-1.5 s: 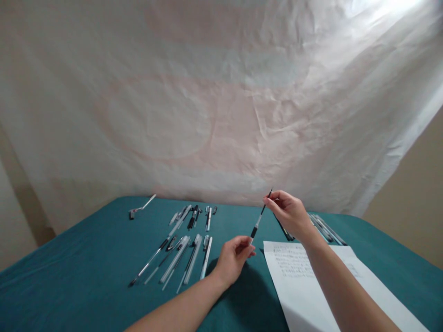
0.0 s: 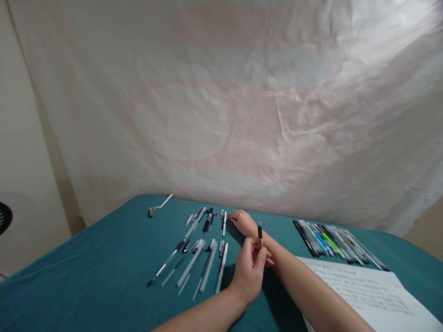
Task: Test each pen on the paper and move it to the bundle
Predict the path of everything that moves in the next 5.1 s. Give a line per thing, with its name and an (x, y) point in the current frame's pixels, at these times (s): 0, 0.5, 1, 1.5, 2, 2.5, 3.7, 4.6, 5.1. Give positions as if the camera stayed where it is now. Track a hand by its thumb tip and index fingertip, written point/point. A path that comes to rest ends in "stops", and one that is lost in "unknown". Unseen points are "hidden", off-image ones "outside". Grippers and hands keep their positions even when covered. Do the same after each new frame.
clear pen with black grip: (261, 243) (262, 245) (258, 243) (262, 244) (279, 258) (280, 267) stops
small pen tip cone: hidden (230, 224) (228, 224) (265, 223) (299, 246) (300, 256) (301, 257) hidden hidden
left hand: (265, 249)/(265, 246) (266, 250)/(266, 247) (261, 246)/(263, 248) (265, 248)/(266, 247) (284, 266)/(282, 260) (284, 275)/(284, 268) (282, 274)/(284, 266) (285, 276)/(285, 268) (283, 273)/(282, 264)
right hand: (232, 219)/(228, 221) (248, 240)/(245, 244) (230, 225)/(228, 225) (260, 218)/(258, 221) (316, 240)/(309, 232) (314, 256)/(307, 243) (301, 258)/(294, 252) (297, 250)/(294, 258) (297, 250)/(285, 247)

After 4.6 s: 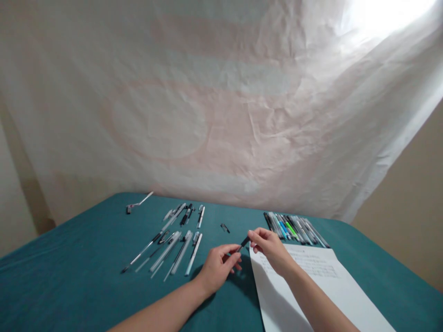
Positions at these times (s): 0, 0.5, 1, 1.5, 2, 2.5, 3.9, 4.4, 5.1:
clear pen with black grip: (239, 248) (237, 247) (237, 247) (237, 247) (246, 255) (315, 258) (338, 270) (343, 268) (281, 256)
left hand: (240, 255)/(243, 249) (239, 252)/(242, 247) (241, 254)/(243, 248) (241, 254)/(242, 250) (241, 254)/(246, 257) (261, 305)/(272, 293) (261, 301)/(272, 293) (262, 302)/(271, 293) (227, 230)/(232, 231)
right hand: (250, 233)/(249, 240) (250, 233)/(244, 232) (251, 233)/(244, 230) (249, 233)/(244, 234) (250, 242)/(241, 233) (293, 255)/(292, 256) (316, 268)/(321, 276) (320, 266)/(323, 274) (274, 247)/(264, 248)

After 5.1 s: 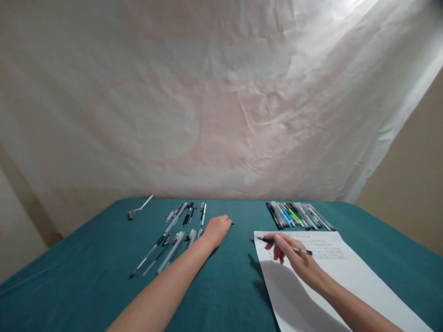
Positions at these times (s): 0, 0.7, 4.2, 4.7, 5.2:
clear pen with black grip: (285, 246) (268, 243) hidden hidden hidden
pen cap with black clip: (231, 223) (233, 243) hidden hidden hidden
white pen: (204, 215) (204, 215) (201, 219) (217, 228) (241, 253)
left hand: (230, 226)/(235, 226) (237, 249)/(240, 245) unknown
right hand: (277, 238)/(267, 240) (262, 233)/(257, 243) (195, 216)/(196, 211) (213, 220)/(210, 221) (233, 239)/(230, 242)

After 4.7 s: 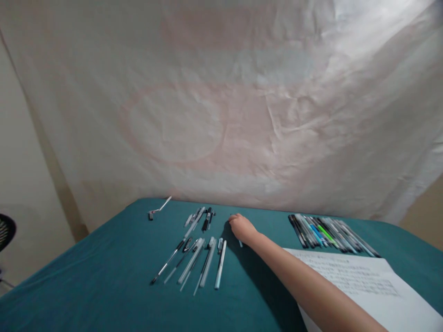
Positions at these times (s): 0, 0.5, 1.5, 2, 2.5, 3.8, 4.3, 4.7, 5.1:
white pen: (239, 237) (270, 271) (272, 276) (276, 281) (285, 272) (257, 251) (264, 251) (266, 251) (253, 243)
thin black ink refill: hidden (255, 235) (255, 238) (255, 238) (255, 238) (273, 225) (277, 212) (277, 215) hidden
right hand: (234, 228)/(231, 229) (259, 252)/(255, 255) (267, 246)/(260, 245) (266, 253)/(262, 242) (271, 247)/(267, 235) (273, 204)/(271, 209) (288, 197)/(283, 195) (283, 201)/(279, 199) (263, 229)/(262, 232)

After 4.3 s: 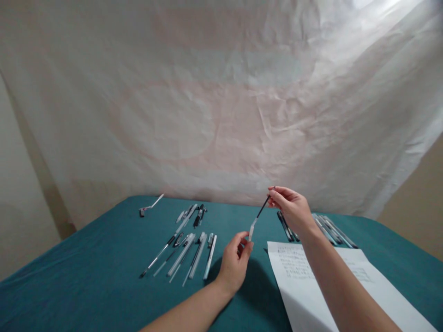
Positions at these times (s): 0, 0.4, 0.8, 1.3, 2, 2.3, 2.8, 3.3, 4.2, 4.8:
white pen: (248, 241) (250, 241) (238, 234) (240, 236) (244, 238) (244, 238) (243, 238) (243, 237) (244, 242) (244, 243)
left hand: (252, 244)/(252, 237) (253, 245)/(253, 238) (241, 234)/(240, 228) (242, 236)/(241, 228) (247, 238)/(247, 232) stops
right hand: (272, 192)/(269, 190) (267, 196)/(265, 194) (250, 223)/(249, 226) (252, 246)/(250, 250) (245, 216)/(242, 216) (245, 220)/(243, 221) (247, 220)/(237, 218) (245, 218)/(238, 219) (242, 217)/(243, 221) (244, 215)/(242, 221)

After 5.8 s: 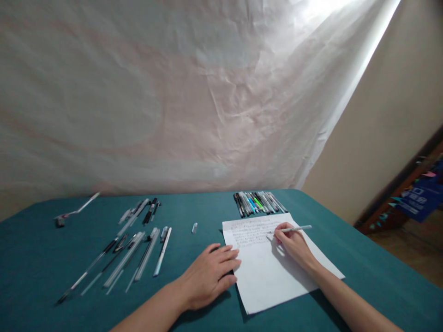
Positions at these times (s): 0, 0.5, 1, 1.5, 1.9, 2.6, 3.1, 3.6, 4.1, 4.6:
white pen: (291, 230) (296, 231) (295, 232) (295, 232) (295, 231) (297, 232) (296, 231) (298, 231) (298, 230) (276, 246)
clear pen cap: (195, 228) (195, 228) (195, 228) (195, 228) (195, 228) (195, 228) (195, 228) (195, 228) (198, 231) (202, 234)
left hand: (236, 280)/(247, 266) (236, 276)/(246, 269) (236, 275)/(245, 269) (237, 275)/(246, 269) (237, 275)/(246, 269) (237, 274)/(245, 269) (236, 276)/(245, 269) (237, 276)/(245, 269) (204, 236)/(205, 226) (201, 237)/(210, 231)
right hand: (276, 230)/(277, 233) (283, 233)/(286, 239) (282, 234)/(285, 239) (283, 234)/(285, 239) (284, 234)/(286, 239) (283, 234)/(286, 239) (284, 235)/(286, 239) (284, 233)/(287, 238) (282, 230)/(286, 237) (262, 243)/(258, 243)

